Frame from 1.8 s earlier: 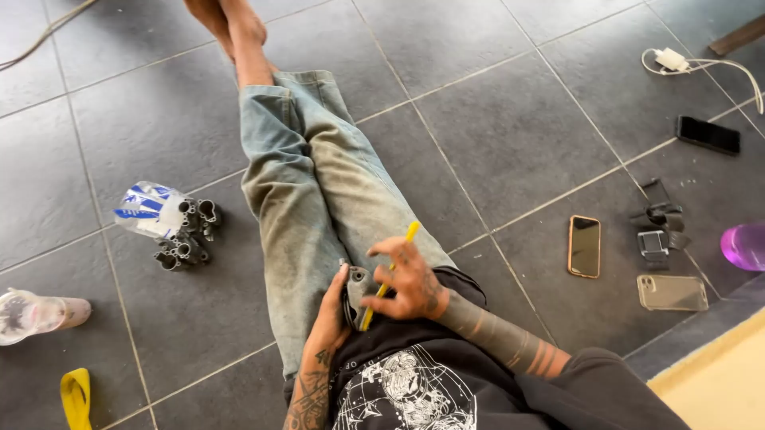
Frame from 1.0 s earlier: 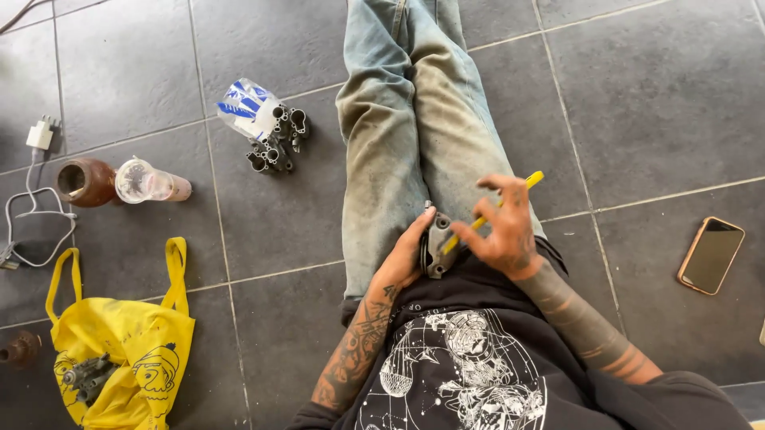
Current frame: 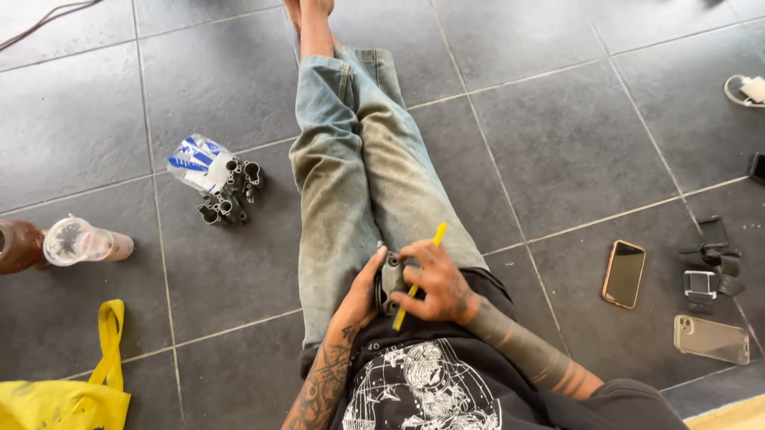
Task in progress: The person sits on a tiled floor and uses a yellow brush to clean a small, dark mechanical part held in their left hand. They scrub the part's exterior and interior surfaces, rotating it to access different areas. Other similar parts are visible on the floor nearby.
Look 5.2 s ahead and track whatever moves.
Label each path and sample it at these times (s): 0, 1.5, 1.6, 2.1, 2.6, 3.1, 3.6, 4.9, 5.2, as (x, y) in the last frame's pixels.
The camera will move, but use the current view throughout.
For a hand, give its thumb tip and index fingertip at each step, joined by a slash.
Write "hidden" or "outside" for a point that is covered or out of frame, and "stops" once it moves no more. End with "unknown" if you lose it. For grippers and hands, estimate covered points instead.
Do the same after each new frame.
yellow brush: (420, 277) (417, 265) (430, 248) (434, 263) (430, 276) (395, 271) (393, 288) (402, 292) (413, 269)
round dark gray metal part: (391, 283) (388, 280) (380, 277) (366, 271) (362, 272) (365, 271) (360, 273) (367, 274) (373, 273)
left hand: (383, 247)/(406, 260) (378, 243)/(401, 257) (365, 239)/(393, 254) (337, 244)/(378, 247) (330, 251)/(369, 242) (336, 250)/(371, 240) (337, 251)/(368, 244) (348, 262)/(369, 246) (356, 250)/(376, 249)
right hand: (386, 296)/(413, 285) (408, 269)/(396, 238) (422, 248)/(414, 230) (430, 263)/(416, 249) (427, 288)/(414, 271) (409, 289)/(397, 274) (410, 308)/(398, 278) (423, 296)/(405, 287) (427, 271)/(418, 269)

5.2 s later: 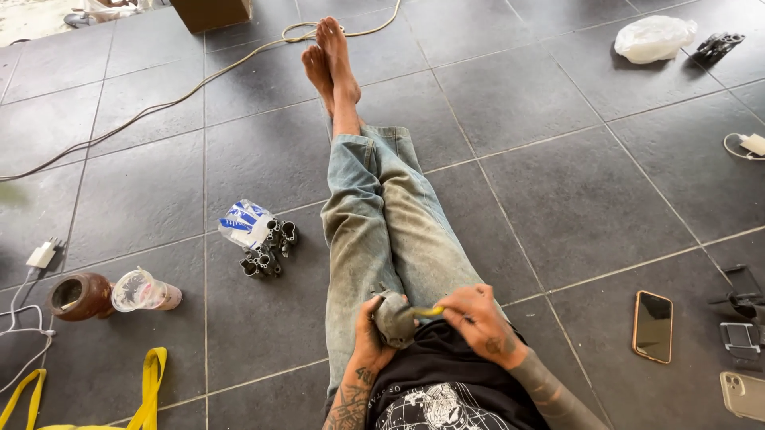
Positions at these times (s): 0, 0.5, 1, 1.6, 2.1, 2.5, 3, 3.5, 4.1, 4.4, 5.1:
yellow brush: (430, 312) (430, 310) (425, 319) (429, 314) (430, 300) (434, 298) (431, 317) (444, 297) (448, 299) (449, 299) (426, 305)
round dark gray metal part: (394, 318) (398, 321) (396, 316) (403, 313) (404, 312) (405, 318) (405, 314) (406, 307) (412, 309) (414, 306) (389, 315)
left hand: (379, 295)/(397, 295) (387, 305)/(407, 288) (382, 296)/(397, 301) (384, 285)/(407, 300) (389, 286)/(408, 289) (392, 289)/(409, 293) (387, 284)/(409, 295) (385, 282)/(407, 282) (386, 282)/(415, 283) (392, 280)/(416, 281) (372, 291)/(389, 291)
right hand: (444, 313)/(435, 312) (431, 309)/(450, 315) (426, 320)/(447, 314) (433, 316)/(446, 310) (431, 304)/(449, 299) (438, 301)/(452, 300) (435, 320)/(447, 317) (444, 298)/(461, 296) (448, 301)/(467, 298) (447, 302)/(465, 297) (428, 307)/(445, 299)

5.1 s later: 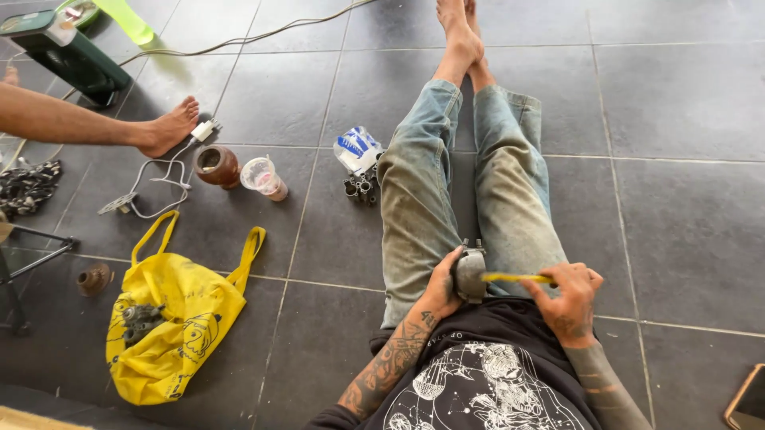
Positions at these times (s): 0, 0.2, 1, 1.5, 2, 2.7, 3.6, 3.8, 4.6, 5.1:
yellow brush: (518, 277) (514, 273) (509, 272) (521, 260) (510, 264) (490, 253) (483, 293) (474, 283) (480, 287) (486, 275)
round dark gray metal part: (470, 275) (470, 278) (467, 273) (473, 270) (470, 272) (462, 264) (454, 259) (454, 260) (464, 262) (465, 265)
left hand: (462, 246)/(477, 253) (464, 249)/(479, 255) (449, 240)/(488, 248) (467, 241)/(488, 248) (461, 246)/(484, 252) (440, 237)/(468, 245) (431, 235)/(465, 240) (435, 236)/(466, 240) (446, 237)/(480, 250) (446, 240)/(473, 243)
right hand: (519, 280)/(539, 279) (515, 277)/(533, 279) (512, 275)/(528, 273) (525, 262)/(543, 261) (513, 266)/(532, 266) (522, 266)/(520, 257) (511, 313)/(502, 300) (489, 304)/(488, 288) (496, 314)/(493, 301) (500, 299)/(497, 291)

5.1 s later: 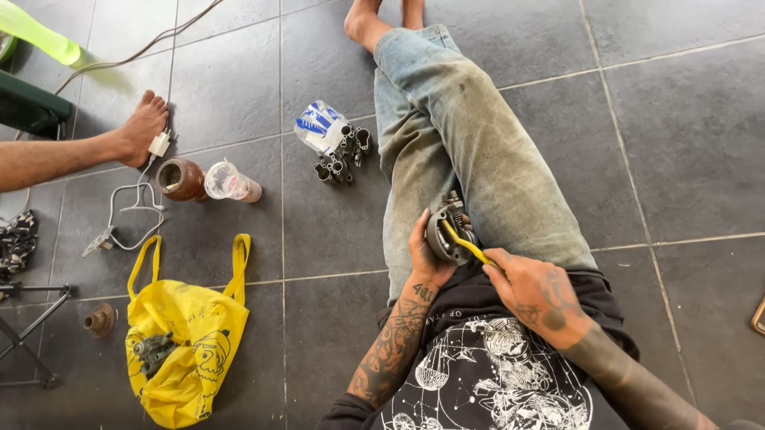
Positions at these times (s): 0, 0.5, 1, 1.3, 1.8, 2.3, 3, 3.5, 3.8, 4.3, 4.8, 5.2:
yellow brush: (469, 245) (491, 255) (490, 258) (473, 258) (490, 251) (464, 249) (474, 259) (469, 262) (475, 264) (463, 252) (459, 251) (462, 244)
left hand: (424, 211)/(454, 207) (434, 214)/(459, 204) (441, 217)/(464, 211) (427, 217)/(450, 210) (434, 219)/(455, 211) (426, 214)/(454, 213) (427, 216)/(456, 211) (430, 217)/(459, 220) (425, 213)/(455, 215) (419, 210)/(450, 208) (412, 214)/(445, 212) (413, 214)/(443, 209)
right hand: (487, 268)/(484, 258) (510, 266)/(504, 259) (506, 273)/(514, 272) (498, 276)/(499, 277) (504, 259)/(504, 259) (484, 262)/(478, 259) (499, 272)/(492, 262) (495, 287)/(488, 263) (503, 285)/(494, 263) (483, 278)/(475, 259) (483, 272)/(469, 255) (478, 266)/(470, 254)

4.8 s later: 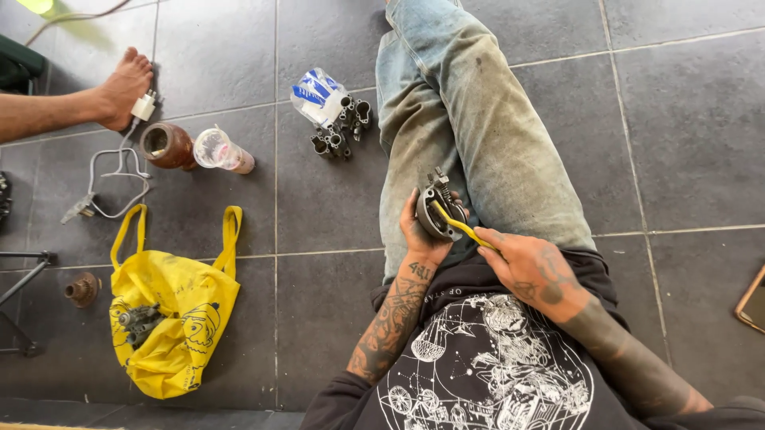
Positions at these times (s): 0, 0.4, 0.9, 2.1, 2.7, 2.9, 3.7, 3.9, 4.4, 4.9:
yellow brush: (463, 227) (466, 220) (458, 202) (473, 212) (477, 201) (476, 238) (470, 215) (485, 229) stops
left hand: (414, 189)/(448, 187) (415, 188)/(446, 185) (418, 192)/(442, 185) (428, 197)/(454, 196) (426, 192)/(454, 190) (414, 194)/(447, 187) (415, 191)/(443, 184) (416, 188)/(444, 183) (415, 189)/(448, 184) (423, 186)/(454, 182)
right hand: (486, 249)/(473, 231) (481, 243)/(474, 230) (476, 222)/(467, 209) (494, 231)/(479, 217) (494, 211)/(477, 199) (496, 250)/(481, 238) (489, 238)/(480, 219) (502, 250)/(495, 234) stops

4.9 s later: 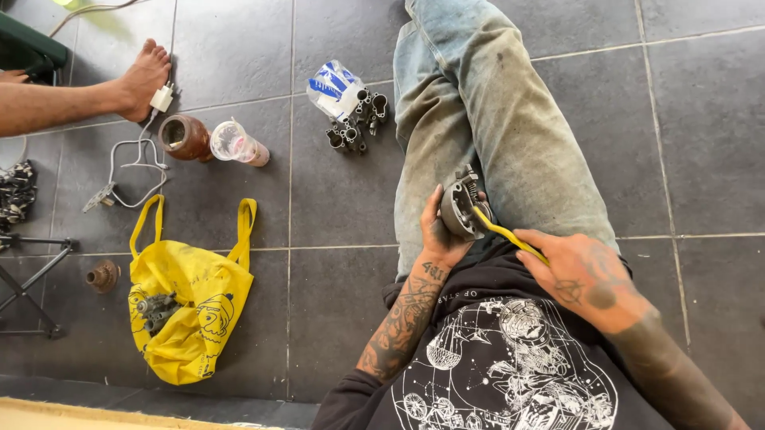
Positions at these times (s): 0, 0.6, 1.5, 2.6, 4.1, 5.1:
yellow brush: (507, 235) (490, 220) (512, 229) (493, 225) (528, 196) (514, 209)
round dark gray metal part: (463, 207) (473, 212) (471, 211) (467, 210) (474, 228) (468, 226)
left hand: (441, 184)/(474, 181) (453, 183)/(484, 185) (452, 184)/(480, 185) (442, 191)/(465, 184) (458, 203)/(484, 200) (452, 200)/(471, 189)
right hand: (522, 253)/(516, 237) (508, 244)/(500, 220) (529, 245)/(519, 225) (515, 248)/(504, 229) (556, 205)/(543, 192) (540, 208)/(533, 206)

